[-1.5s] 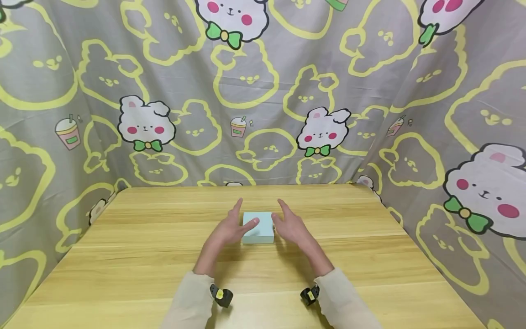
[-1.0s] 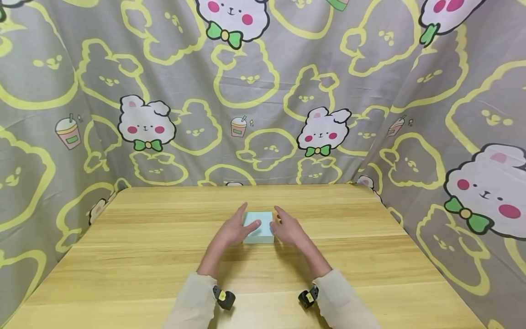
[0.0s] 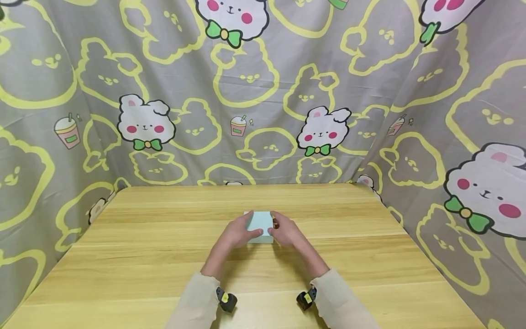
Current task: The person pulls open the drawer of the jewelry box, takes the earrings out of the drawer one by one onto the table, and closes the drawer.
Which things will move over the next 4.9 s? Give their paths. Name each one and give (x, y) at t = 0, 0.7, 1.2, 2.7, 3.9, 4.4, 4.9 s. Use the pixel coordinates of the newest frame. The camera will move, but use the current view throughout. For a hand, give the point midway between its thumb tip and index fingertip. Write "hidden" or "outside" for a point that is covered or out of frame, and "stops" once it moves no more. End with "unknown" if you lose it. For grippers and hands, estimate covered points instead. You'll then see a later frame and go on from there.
right hand: (270, 221) (269, 222) (271, 218) (274, 228) (275, 228) stops

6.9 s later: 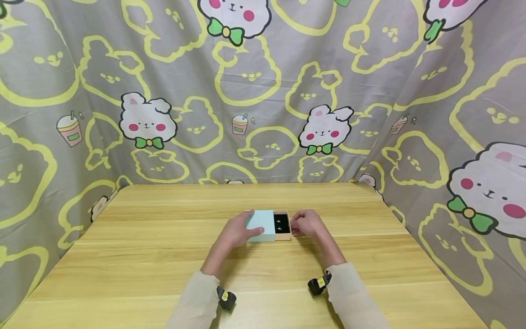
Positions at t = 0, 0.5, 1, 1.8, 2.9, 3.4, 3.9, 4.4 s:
right hand: (293, 227) (296, 227) (296, 227) (296, 225) (282, 224) (283, 230) stops

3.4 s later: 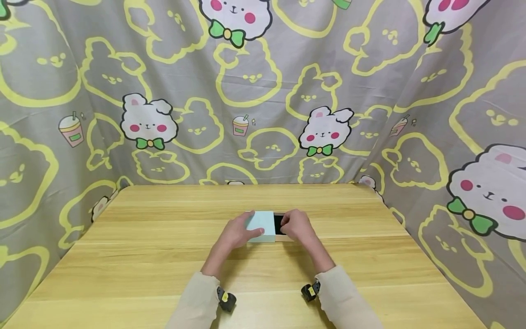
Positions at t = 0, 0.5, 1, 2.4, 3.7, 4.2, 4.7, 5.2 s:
small silver earring: hidden hidden hidden hidden (284, 225) (294, 223) (303, 223) (308, 225)
right hand: (283, 231) (284, 232) (284, 232) (284, 231) (286, 229) (297, 222) (305, 221) (310, 224)

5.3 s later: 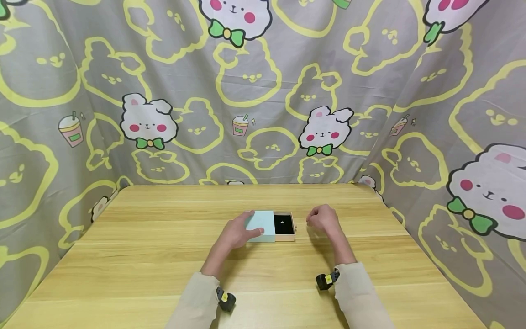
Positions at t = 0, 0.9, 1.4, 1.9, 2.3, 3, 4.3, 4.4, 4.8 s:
right hand: (310, 224) (312, 230) (312, 229) (309, 222) (301, 217) (286, 221) (281, 223) stops

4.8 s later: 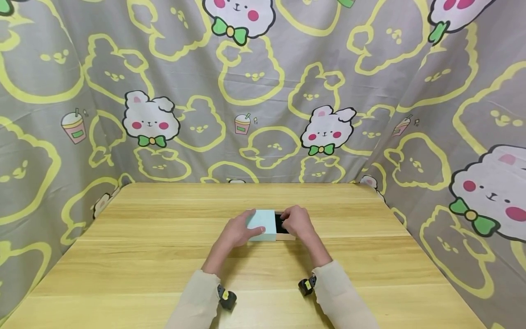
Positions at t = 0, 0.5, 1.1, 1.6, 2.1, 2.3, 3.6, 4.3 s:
small silver earring: (283, 220) (283, 220) hidden hidden hidden hidden (300, 221) (311, 224)
right hand: (283, 224) (284, 224) (285, 225) (285, 225) (285, 225) (285, 225) (303, 219) (314, 222)

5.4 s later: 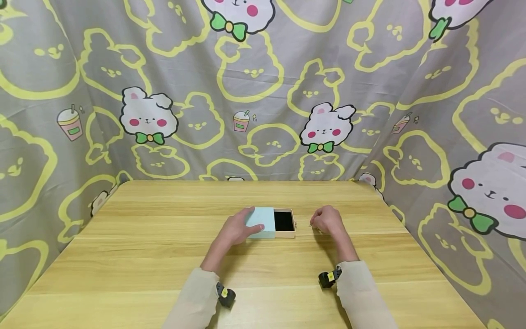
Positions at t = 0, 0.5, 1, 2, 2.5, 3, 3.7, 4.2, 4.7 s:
right hand: (315, 226) (315, 226) (315, 226) (307, 217) (299, 215) (296, 219) (293, 220) (289, 219) (281, 220)

